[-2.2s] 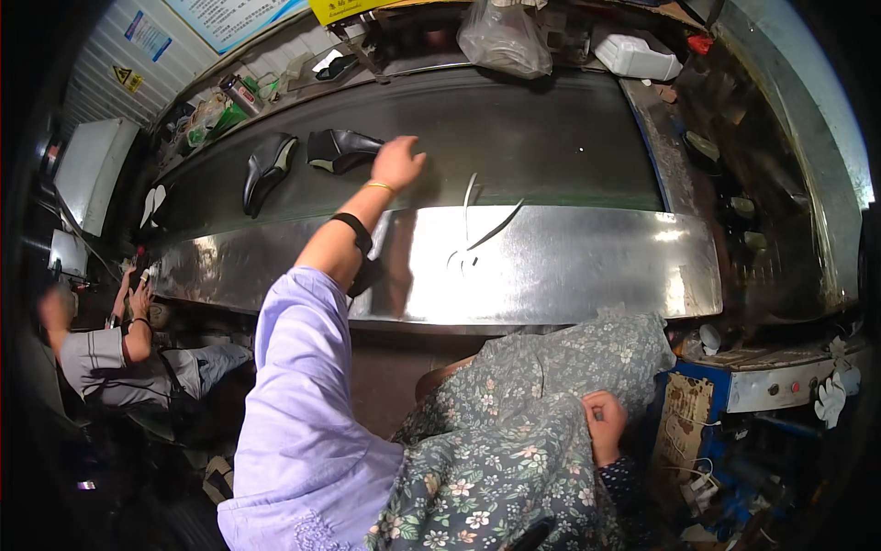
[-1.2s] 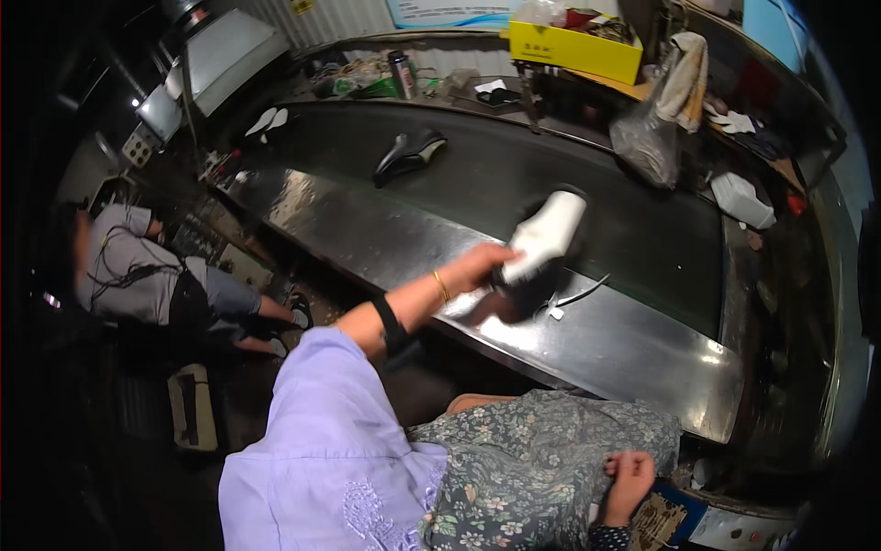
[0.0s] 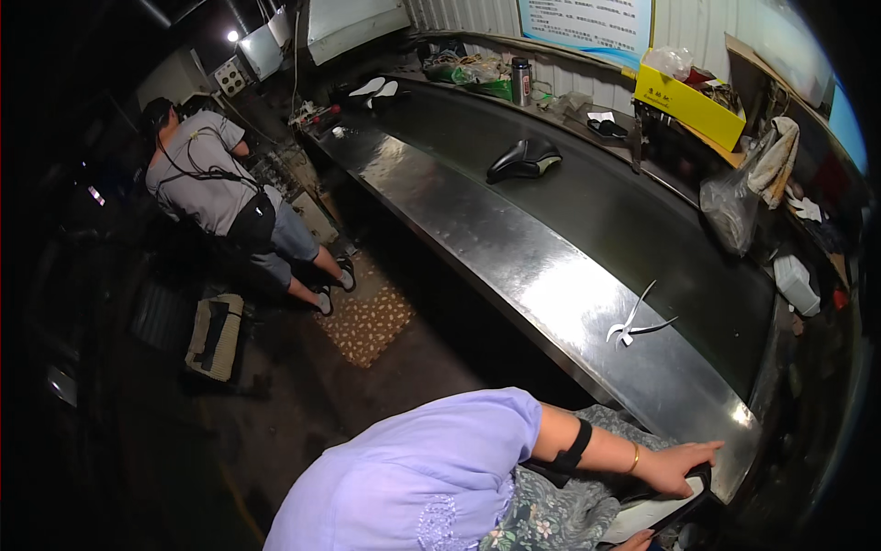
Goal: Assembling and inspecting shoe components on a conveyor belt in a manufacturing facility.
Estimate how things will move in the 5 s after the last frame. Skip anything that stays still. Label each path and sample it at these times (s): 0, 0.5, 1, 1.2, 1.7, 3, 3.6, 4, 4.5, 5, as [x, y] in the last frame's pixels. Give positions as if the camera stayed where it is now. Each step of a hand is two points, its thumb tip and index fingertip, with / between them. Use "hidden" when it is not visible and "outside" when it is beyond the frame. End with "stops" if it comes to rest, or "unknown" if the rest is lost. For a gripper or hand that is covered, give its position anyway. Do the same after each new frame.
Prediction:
black leather shoe with white insole: [655, 510] [634, 521] [636, 523] [628, 523] [652, 487] [642, 501] [639, 498] outside [736, 520] [754, 473]
left hand: [683, 496]/[711, 463] [660, 505]/[681, 482] [666, 498]/[683, 476] [662, 499]/[681, 476] [669, 464]/[659, 451] [688, 479]/[693, 479] [665, 502]/[692, 478] [659, 533]/[691, 523] [681, 423]/[695, 405] [680, 425]/[694, 405]
right hand: [656, 525]/[654, 525] [639, 515]/[645, 516] [652, 527]/[630, 525] [615, 539]/[617, 530] [639, 494]/[650, 494] [694, 478]/[687, 465] [675, 494]/[697, 475] outside [737, 544]/[736, 536] [748, 456]/[760, 472]

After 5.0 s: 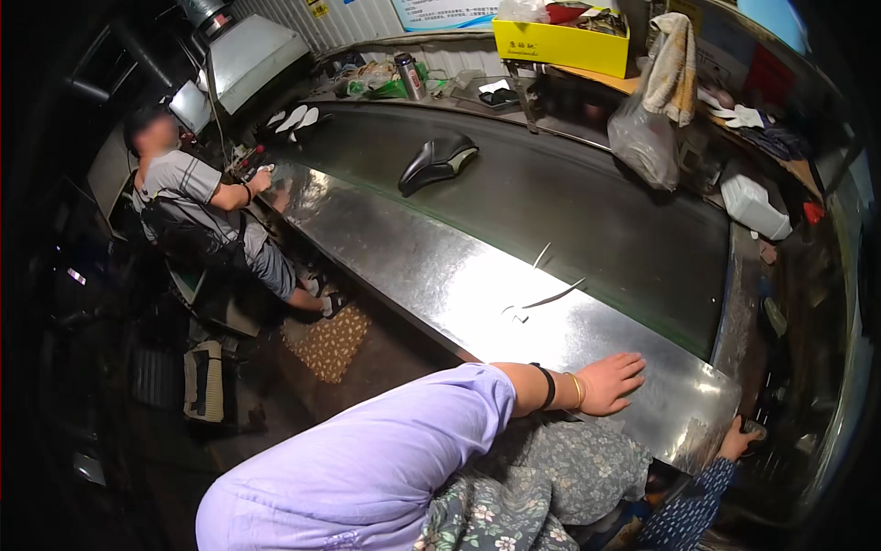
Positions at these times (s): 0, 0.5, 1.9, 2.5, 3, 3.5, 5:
black leather shoe with white insole: [438, 163] [438, 163] [459, 177] [583, 533] outside [548, 520] [550, 519]
left hand: [626, 402]/[641, 376] [631, 398]/[643, 383] [453, 202]/[439, 197] [548, 461]/[561, 484] [596, 520]/[628, 500] [589, 494]/[613, 473] [617, 453]/[632, 452]
right hand: [740, 415]/[759, 430] [592, 470]/[601, 459] [587, 452]/[593, 444] outside/[665, 542] [590, 526]/[623, 513] [567, 515]/[562, 495] [539, 518]/[577, 515]

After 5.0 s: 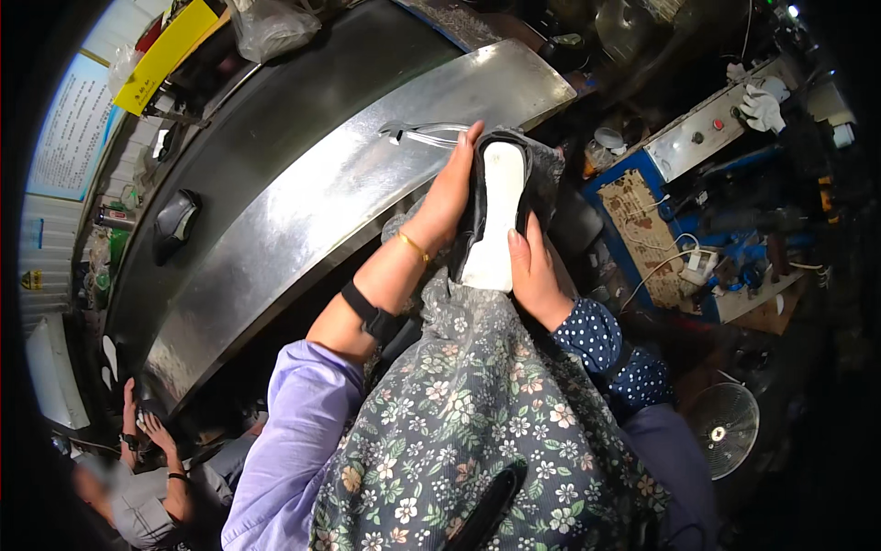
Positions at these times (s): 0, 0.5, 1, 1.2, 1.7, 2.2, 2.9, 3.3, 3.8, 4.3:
black leather shoe with white insole: [497, 211] [495, 224] [489, 217] [493, 219] [590, 288] [540, 41] hidden hidden hidden hidden
left hand: [463, 135]/[484, 134] [489, 154]/[506, 149] [512, 191]/[503, 138] [514, 199]/[504, 144] [512, 177]/[508, 138] [417, 161]/[404, 134] [423, 161]/[407, 134] stops
right hand: [511, 239]/[528, 205] [504, 152]/[486, 151] [507, 161]/[499, 136] [509, 181]/[510, 142] [639, 267]/[601, 257] [578, 35]/[578, 38] [449, 150]/[435, 113] [461, 133]/[446, 109] [458, 130]/[449, 109] [455, 130]/[446, 109]

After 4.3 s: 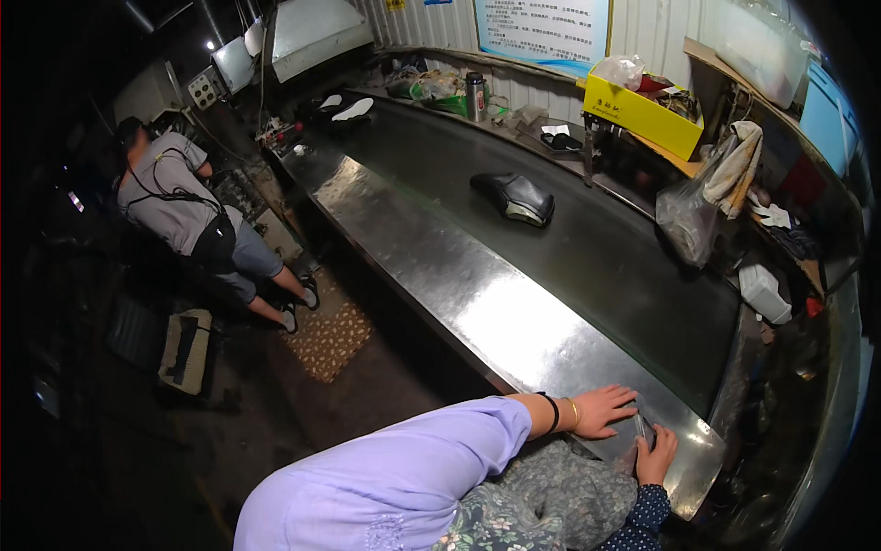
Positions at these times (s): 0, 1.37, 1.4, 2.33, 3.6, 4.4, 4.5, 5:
black leather shoe with white insole: [513, 197] [515, 198] [514, 200] [615, 496] [578, 527] [592, 525] [593, 526] [587, 535]
left hand: [612, 433]/[635, 408] [519, 204]/[501, 205] [523, 212]/[503, 210] [580, 446]/[567, 491] [597, 510]/[616, 492] [610, 494]/[596, 482] [614, 489]/[598, 480] [622, 483]/[632, 479]
right hand: [641, 443]/[657, 428] [623, 503]/[632, 493] [622, 502]/[632, 492] outside/[711, 527] [574, 534]/[574, 527] [583, 516]/[601, 518] [590, 519]/[611, 520] [571, 531]/[598, 530]

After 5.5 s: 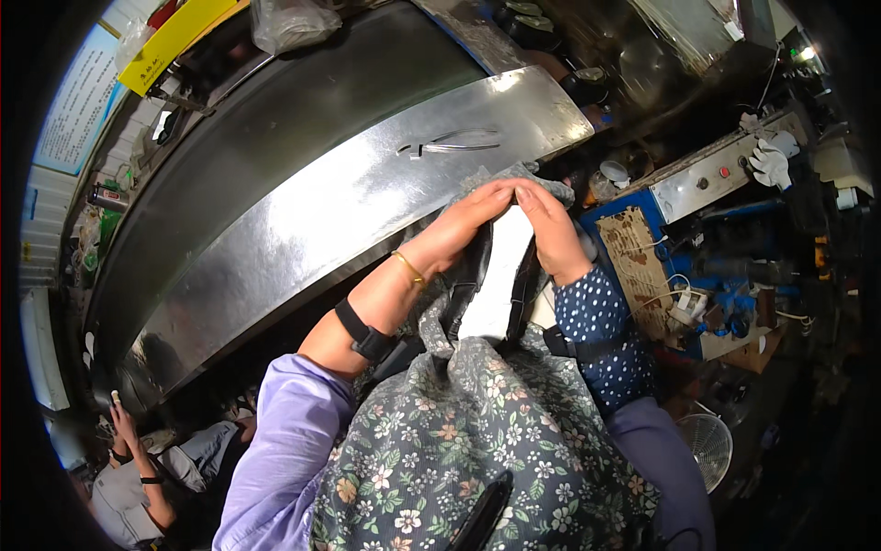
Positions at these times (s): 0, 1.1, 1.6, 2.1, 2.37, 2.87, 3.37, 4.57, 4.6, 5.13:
black leather shoe with white insole: [501, 271] [578, 317] [589, 102] hidden hidden hidden hidden hidden hidden hidden
left hand: [508, 194]/[521, 190] [567, 317]/[603, 252] [456, 174]/[447, 142] [469, 169]/[458, 132] [466, 177]/[453, 143] [466, 172]/[453, 135] stops
right hand: [523, 190]/[499, 186] [611, 304]/[585, 283] [636, 108]/[629, 101] [552, 35]/[561, 29] [510, 76]/[515, 65] [508, 122]/[516, 105] [510, 124]/[515, 108] unknown

